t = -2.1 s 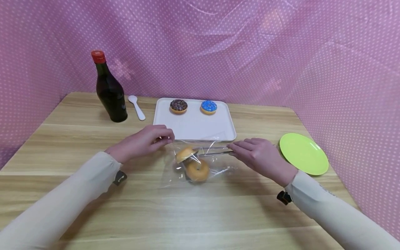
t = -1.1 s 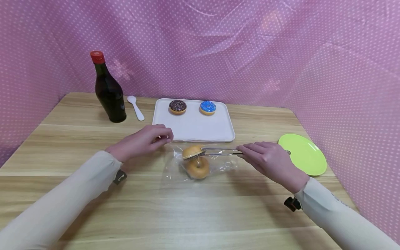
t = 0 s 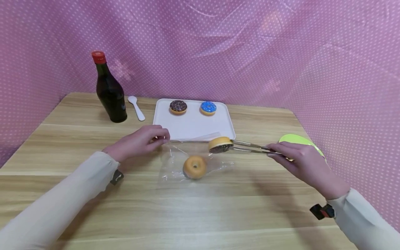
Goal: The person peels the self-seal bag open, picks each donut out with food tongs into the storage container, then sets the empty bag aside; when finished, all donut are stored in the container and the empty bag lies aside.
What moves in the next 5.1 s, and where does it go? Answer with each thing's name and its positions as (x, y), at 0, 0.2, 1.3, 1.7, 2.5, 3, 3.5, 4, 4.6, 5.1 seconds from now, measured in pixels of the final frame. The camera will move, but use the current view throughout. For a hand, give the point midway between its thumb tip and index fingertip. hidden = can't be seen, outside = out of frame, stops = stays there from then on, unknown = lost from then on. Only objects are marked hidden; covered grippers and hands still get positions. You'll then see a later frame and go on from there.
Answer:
metal food tongs: (261, 149) (272, 141) (219, 134) (216, 134) (212, 134) (215, 132) (245, 126) (267, 146) (252, 159) (237, 159)
chocolate sprinkle donut: (221, 145) (232, 134) (183, 123) (180, 124) stops
right hand: (264, 152) (276, 147) (214, 136) (211, 136) (208, 136) (211, 134) (241, 130) (264, 150) (247, 161) (235, 162)

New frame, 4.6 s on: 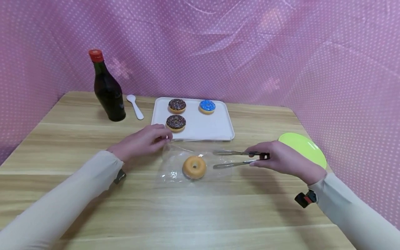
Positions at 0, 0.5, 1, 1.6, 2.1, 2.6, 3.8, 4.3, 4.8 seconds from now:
metal food tongs: (251, 158) (235, 158) (231, 159) (226, 154) (243, 155) (270, 148) (238, 137) (241, 135) (255, 131)
blue sprinkle donut: (194, 167) (194, 167) (194, 167) (190, 159) (202, 156) (232, 139) (210, 124) stops
left hand: (168, 142) (168, 142) (168, 142) (167, 143) (164, 143) (160, 143) (166, 142) (168, 138) (185, 154)
right hand: (245, 159) (233, 161) (227, 161) (225, 155) (238, 156) (266, 150) (233, 139) (236, 137) (251, 133)

